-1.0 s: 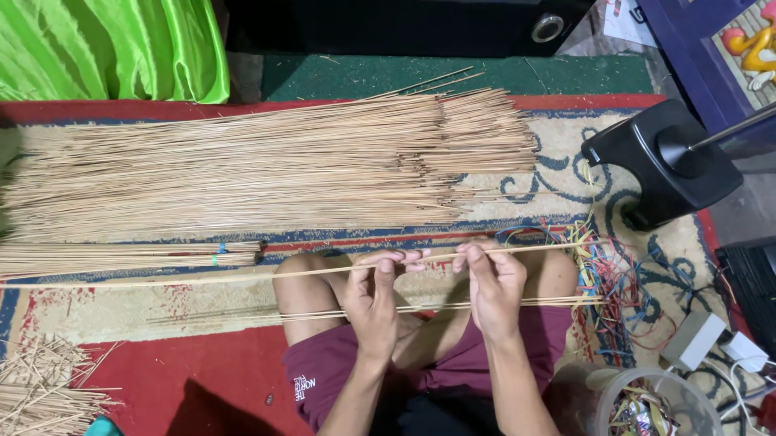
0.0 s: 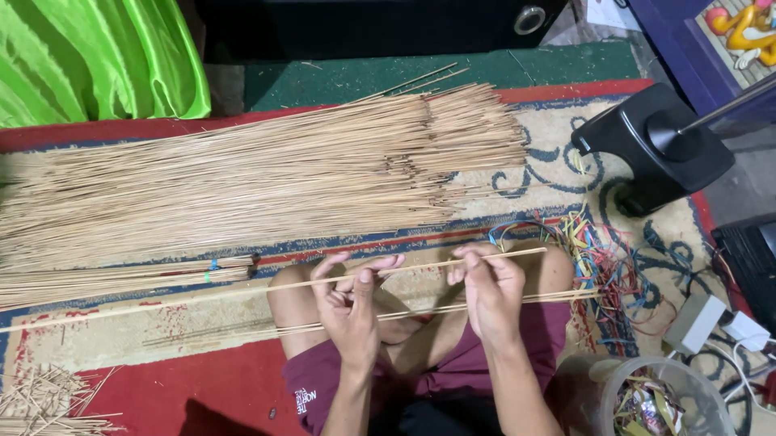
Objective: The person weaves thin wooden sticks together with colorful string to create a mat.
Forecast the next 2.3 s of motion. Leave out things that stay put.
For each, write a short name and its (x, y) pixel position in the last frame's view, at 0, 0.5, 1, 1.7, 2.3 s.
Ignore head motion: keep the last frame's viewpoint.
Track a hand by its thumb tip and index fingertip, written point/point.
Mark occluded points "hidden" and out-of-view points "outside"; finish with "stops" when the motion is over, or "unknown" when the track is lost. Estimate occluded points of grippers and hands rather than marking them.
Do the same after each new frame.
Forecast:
long thin wooden stick: (273, 288) (251, 299) (247, 294) (243, 309) (244, 319)
left hand: (364, 272)/(349, 258) (355, 277)/(347, 268) (354, 280)/(354, 271) (338, 289)/(337, 285) (358, 293)/(356, 291)
right hand: (470, 257)/(459, 257) (491, 247)/(475, 249) (494, 268)/(456, 263) (457, 288)/(451, 262) (483, 260)/(460, 274)

